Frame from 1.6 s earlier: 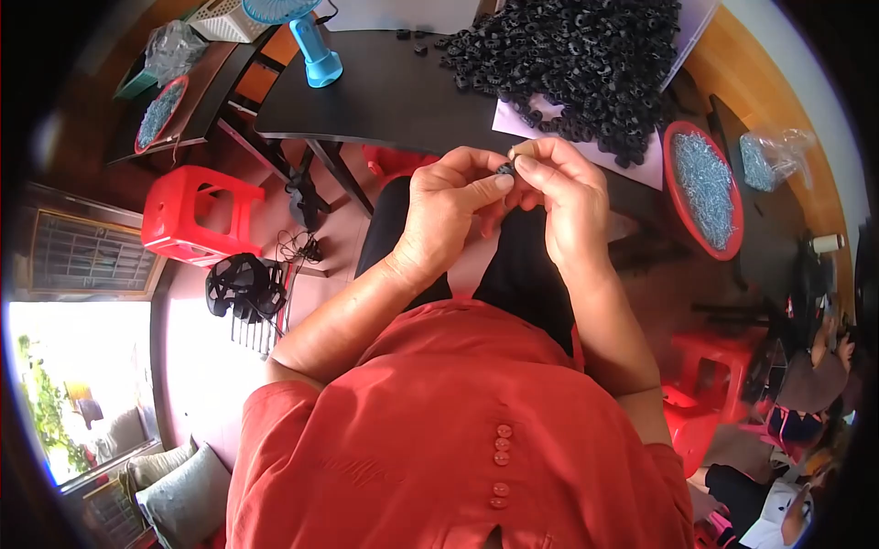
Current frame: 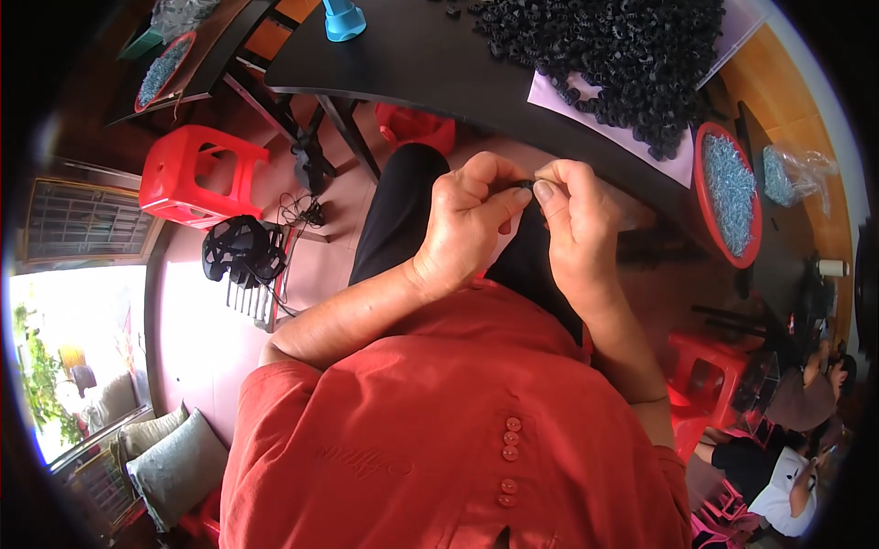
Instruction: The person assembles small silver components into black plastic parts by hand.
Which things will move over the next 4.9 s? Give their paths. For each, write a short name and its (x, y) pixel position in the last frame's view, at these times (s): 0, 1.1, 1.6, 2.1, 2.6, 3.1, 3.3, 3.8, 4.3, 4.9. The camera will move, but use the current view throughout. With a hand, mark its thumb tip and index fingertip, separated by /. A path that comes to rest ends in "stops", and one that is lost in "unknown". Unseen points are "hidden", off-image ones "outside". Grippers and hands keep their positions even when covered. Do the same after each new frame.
small black plastic clip: (525, 185) (529, 206) (523, 210) (533, 216) hidden hidden hidden hidden (535, 224) (536, 234)
left hand: (526, 190)/(528, 183) (531, 213)/(531, 209) (528, 217)/(527, 213) (534, 222)/(532, 218) (523, 224)/(523, 216) (509, 210)/(510, 214) (515, 214)/(515, 217) (509, 216)/(509, 217) (529, 226)/(530, 223) (533, 236)/(533, 236)
right hand: (543, 184)/(550, 178) (548, 202)/(544, 202) (538, 207)/(540, 208) (547, 213)/(545, 214) (536, 213)/(538, 211) (521, 210)/(529, 208) (527, 210)/(533, 213) (523, 211)/(527, 217) (547, 216)/(545, 222) (549, 229)/(553, 231)

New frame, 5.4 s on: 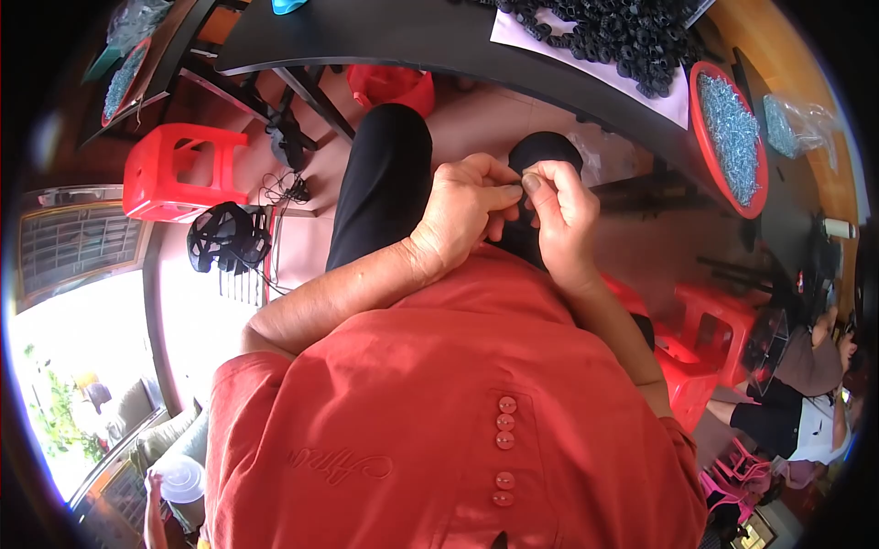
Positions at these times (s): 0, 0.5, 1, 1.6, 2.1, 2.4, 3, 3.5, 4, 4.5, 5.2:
left hand: (515, 189)/(514, 189) (516, 195)/(516, 196) (519, 202)/(517, 201) (525, 201)/(524, 204) (524, 196)/(522, 193) (519, 191)/(515, 190) (520, 188)/(515, 185) (515, 194)/(512, 192) (513, 194)/(513, 191) (514, 193)/(516, 189) (509, 199)/(507, 194)

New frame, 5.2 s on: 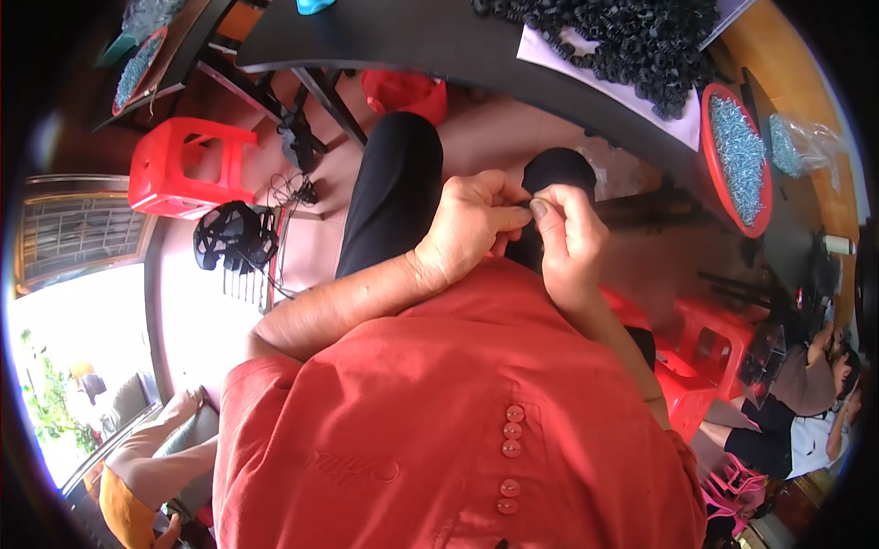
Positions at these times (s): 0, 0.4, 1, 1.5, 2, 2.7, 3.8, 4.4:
small black plastic clip: (526, 205) (524, 194) (521, 179) (519, 166) (530, 180) (529, 196) (519, 200) (525, 204)
left hand: (528, 214)/(525, 209) (495, 200)/(494, 199) (497, 194)/(496, 193) (514, 168)/(518, 166) (526, 184)/(525, 183) (527, 203)/(532, 197) (517, 209)/(518, 203) (521, 209)/(524, 204)
right hand: (538, 202)/(545, 203) (504, 191)/(502, 199) (507, 182)/(504, 191) (545, 153)/(536, 159) (551, 171)/(542, 175) (546, 192)/(548, 195) (533, 202)/(537, 203) (543, 199)/(535, 200)

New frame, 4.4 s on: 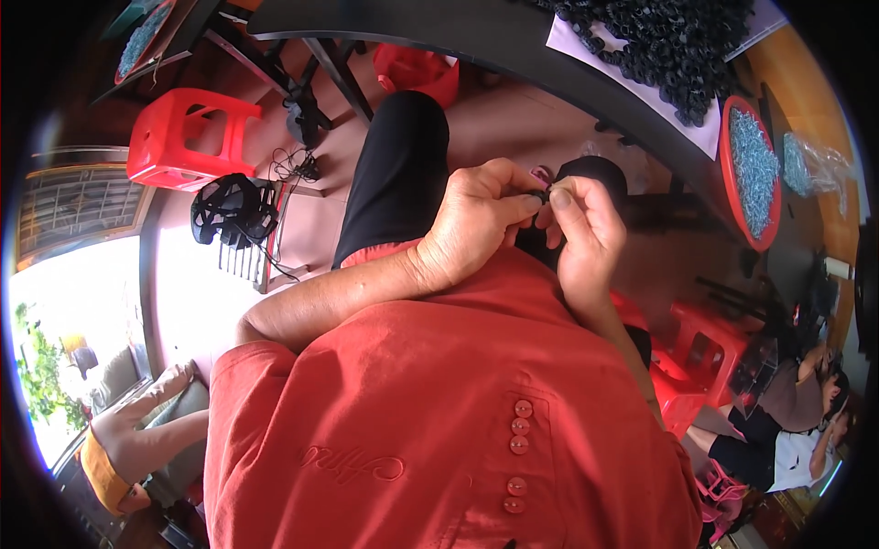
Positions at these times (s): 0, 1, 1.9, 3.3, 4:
small black plastic clip: (540, 195) (555, 200) (559, 209) (559, 202) (551, 199)
left hand: (536, 200)/(539, 195) (541, 192)/(557, 198) (540, 194)/(560, 201) (548, 197)/(555, 200) (554, 210)/(555, 198)
right hand: (559, 191)/(550, 191) (575, 200)/(575, 193) (583, 212)/(585, 202) (579, 207)/(581, 199) (581, 203)/(578, 196)

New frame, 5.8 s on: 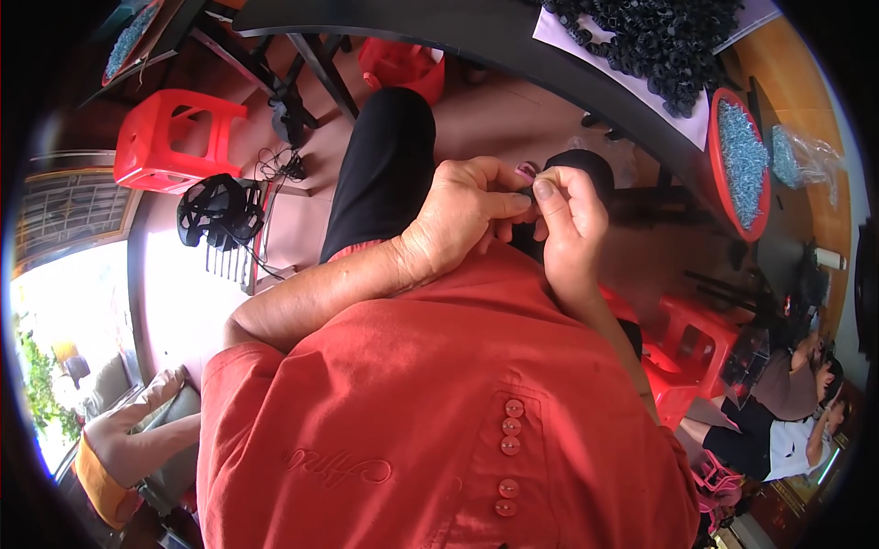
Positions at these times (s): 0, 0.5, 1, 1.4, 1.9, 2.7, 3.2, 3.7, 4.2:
small black plastic clip: (529, 192) (531, 193) (528, 193) (525, 193) (523, 186) (522, 201) (542, 204) (541, 206) (541, 199)
left hand: (529, 200)/(526, 201) (529, 202)/(525, 201) (523, 206)/(519, 206) (519, 196)/(520, 198) (515, 185)/(519, 188) (522, 208)/(519, 213) (539, 212)/(537, 213) (537, 219)/(535, 216) (539, 203)/(539, 206)
right hand: (543, 183)/(542, 185) (544, 185)/(542, 189) (528, 193)/(529, 199) (534, 199)/(537, 192) (510, 205)/(526, 172) (513, 217)/(529, 192) (531, 210)/(555, 186) (529, 214)/(555, 190) (529, 219)/(548, 185)

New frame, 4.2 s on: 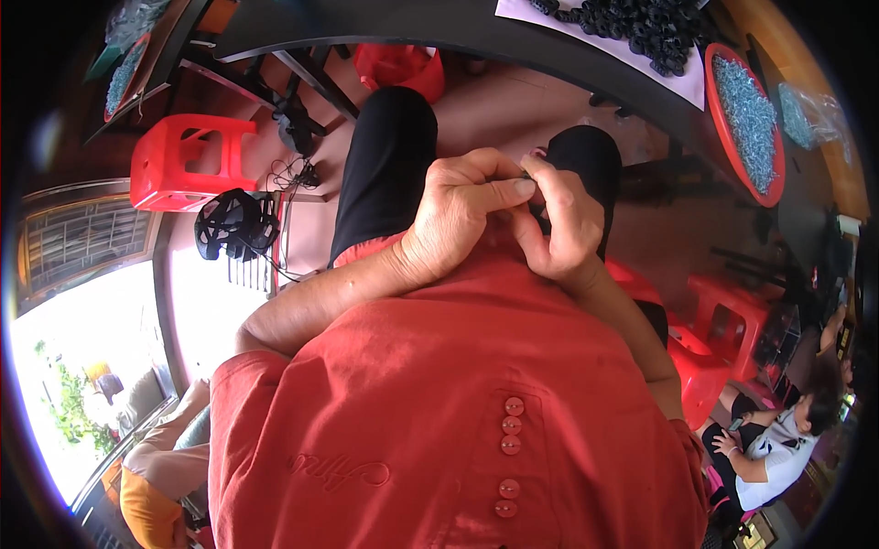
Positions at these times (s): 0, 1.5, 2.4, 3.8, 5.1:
right hand: (521, 200)/(532, 161) (537, 178)/(541, 170) (543, 177)/(537, 177) (531, 189)/(533, 183) (531, 181)/(534, 161)

